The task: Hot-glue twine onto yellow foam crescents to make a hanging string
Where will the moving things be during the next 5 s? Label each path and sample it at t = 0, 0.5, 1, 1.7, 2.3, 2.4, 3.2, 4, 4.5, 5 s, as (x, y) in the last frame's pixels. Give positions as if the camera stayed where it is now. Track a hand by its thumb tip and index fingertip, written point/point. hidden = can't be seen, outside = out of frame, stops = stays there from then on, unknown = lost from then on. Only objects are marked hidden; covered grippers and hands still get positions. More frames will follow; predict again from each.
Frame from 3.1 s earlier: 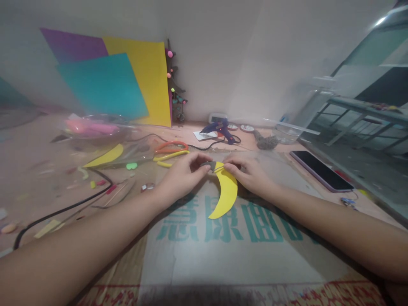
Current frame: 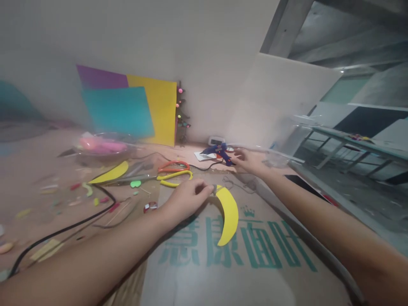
yellow foam crescent with twine-wrapped tip: (230, 211) (230, 212) (230, 211) (234, 224) (230, 211) stops
blue hot glue gun: (218, 150) (224, 149) (256, 166) (253, 184) (257, 187) (257, 189) (251, 197) stops
length of twine: (235, 184) (230, 183) (232, 186) (232, 199) (231, 207) stops
left hand: (213, 187)/(208, 197) (212, 187)/(208, 197) (212, 187)/(207, 199) (218, 198)/(214, 205) (212, 187)/(207, 196) stops
right hand: (230, 158)/(232, 155) (220, 156)/(224, 160) (248, 173)/(245, 183) (241, 191)/(233, 193) (246, 194)/(244, 196) (247, 195)/(245, 199) (242, 203)/(245, 204) (240, 204)/(243, 202) (240, 204)/(246, 204) (242, 203)/(247, 204)

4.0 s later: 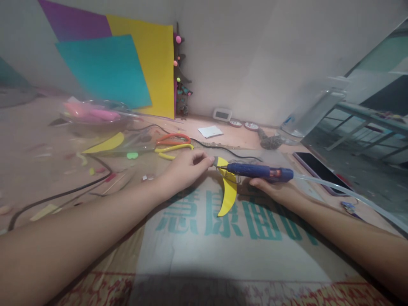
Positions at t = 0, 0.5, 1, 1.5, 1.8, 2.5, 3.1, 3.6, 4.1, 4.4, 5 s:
yellow foam crescent with twine-wrapped tip: (230, 184) (230, 185) (231, 185) (231, 185) (231, 186) (232, 189) (228, 194) stops
blue hot glue gun: (258, 172) (259, 171) (259, 170) (259, 169) (259, 169) (260, 168) (265, 164) (262, 170) (261, 175) (269, 166) (271, 133)
left hand: (215, 159)/(208, 169) (215, 159)/(208, 170) (215, 160)/(208, 170) (214, 161)/(208, 171) (215, 162)/(208, 172) (216, 162)/(208, 173) (214, 168)/(209, 175) (223, 168)/(220, 165) (220, 167)/(217, 168) (212, 160)/(210, 166) (205, 170)/(211, 166)
right hand: (245, 179)/(248, 177) (245, 179)/(251, 180) (247, 178)/(252, 179) (247, 176)/(253, 177) (248, 176)/(254, 178) (248, 174)/(253, 178) (255, 170)/(261, 181) (250, 176)/(254, 180) (247, 180)/(252, 182) (256, 171)/(255, 178) (265, 140)/(258, 148)

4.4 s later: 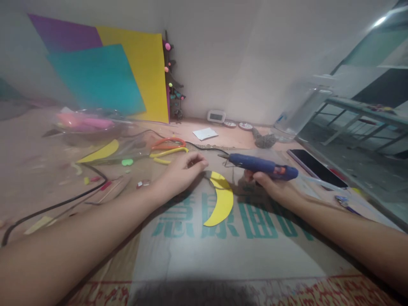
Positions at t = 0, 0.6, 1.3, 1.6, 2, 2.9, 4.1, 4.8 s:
yellow foam crescent with twine-wrapped tip: (224, 196) (224, 196) (229, 197) (228, 198) (228, 206) (227, 205) (229, 204) (232, 211)
blue hot glue gun: (260, 166) (261, 133) (222, 125) stops
length of twine: (227, 190) (227, 190) (231, 191) (231, 190) (227, 192) (224, 191) (227, 181) (229, 179)
left hand: (206, 163)/(204, 169) (200, 173)/(207, 168) (207, 174)/(210, 170) (207, 174)/(208, 173) (209, 176)/(211, 176) (215, 176)/(217, 175) (215, 174)/(207, 186) (219, 179)/(212, 189)
right hand: (249, 171)/(249, 178) (256, 139)/(251, 148) (220, 131)/(227, 137) (228, 142)/(231, 137) (224, 192)/(230, 178) (221, 193)/(229, 182) (230, 178)/(228, 180) (230, 176)/(230, 178)

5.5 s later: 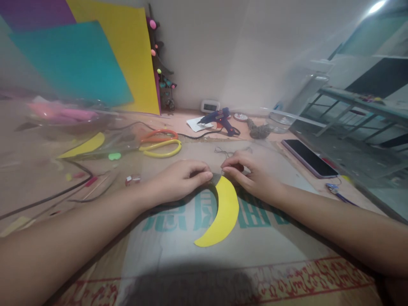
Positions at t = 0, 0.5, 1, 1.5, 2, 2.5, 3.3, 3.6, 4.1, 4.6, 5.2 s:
yellow foam crescent with twine-wrapped tip: (228, 207) (229, 187) (238, 187) (235, 193) (235, 191) (235, 190) (232, 189) (231, 188) (231, 187) (234, 181) (225, 158)
length of twine: (222, 172) (225, 152) (225, 152) (224, 152) (224, 151) (224, 151) (225, 152) (224, 151) (225, 151) (225, 152) (239, 156)
left hand: (213, 175)/(206, 185) (207, 160)/(200, 173) (212, 164)/(209, 171) (215, 174)/(209, 176) (209, 157)/(204, 163) (201, 150)/(195, 161) (211, 170)/(207, 173) (210, 168)/(205, 171) (210, 166)/(207, 172) (208, 159)/(207, 170) (197, 143)/(194, 159)
right hand: (224, 168)/(224, 171) (236, 155)/(230, 152) (228, 164)/(231, 176) (225, 171)/(229, 180) (225, 169)/(230, 179) (227, 169)/(231, 178) (223, 172)/(224, 177) (224, 171)/(226, 178) (224, 170)/(228, 179) (225, 164)/(228, 174) (230, 159)/(233, 161)

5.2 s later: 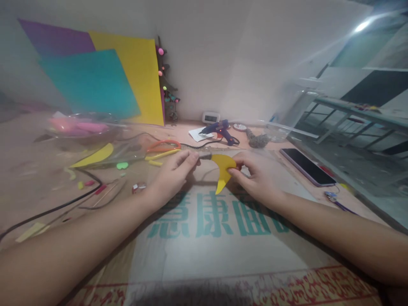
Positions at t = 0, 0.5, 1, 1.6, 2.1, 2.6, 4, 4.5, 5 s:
yellow foam crescent with twine-wrapped tip: (225, 167) (227, 158) (226, 167) (229, 170) (226, 175) (223, 162) (225, 154) (226, 151) (215, 162)
length of twine: (238, 166) (231, 156) (228, 169) (223, 175) (230, 173) (231, 164) (245, 177) (242, 176) (235, 178)
left hand: (199, 154)/(196, 168) (201, 167)/(197, 175) (204, 174)/(201, 180) (210, 181)/(208, 186) (202, 182)/(200, 186) (200, 172)/(198, 177) (205, 166)/(203, 175) (204, 167)/(207, 172) (203, 168)/(205, 170)
right hand: (230, 168)/(233, 170) (240, 166)/(239, 167) (227, 171)/(223, 165) (225, 175)/(221, 178) (238, 165)/(235, 165) (237, 155)/(232, 154) (275, 175)/(275, 172) (267, 148)/(268, 146) (239, 139)/(241, 137)

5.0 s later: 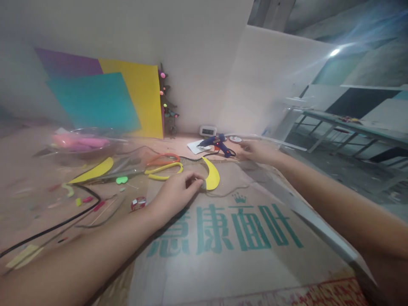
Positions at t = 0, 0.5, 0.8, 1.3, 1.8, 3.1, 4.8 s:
yellow foam crescent with twine-wrapped tip: (213, 175) (213, 176) (223, 169) (212, 174) (214, 164) (213, 164) (215, 166)
blue hot glue gun: (215, 141) (213, 140) (220, 133) (233, 175) (230, 190) (222, 193) (228, 191)
length of twine: (233, 190) (230, 195) (231, 192) (225, 193) (221, 194) stops
right hand: (235, 152)/(237, 150) (217, 150)/(219, 147) (224, 141)/(228, 147) (237, 179)/(238, 184) (235, 189)/(242, 191) (231, 190)/(247, 190) (231, 191)/(245, 190)

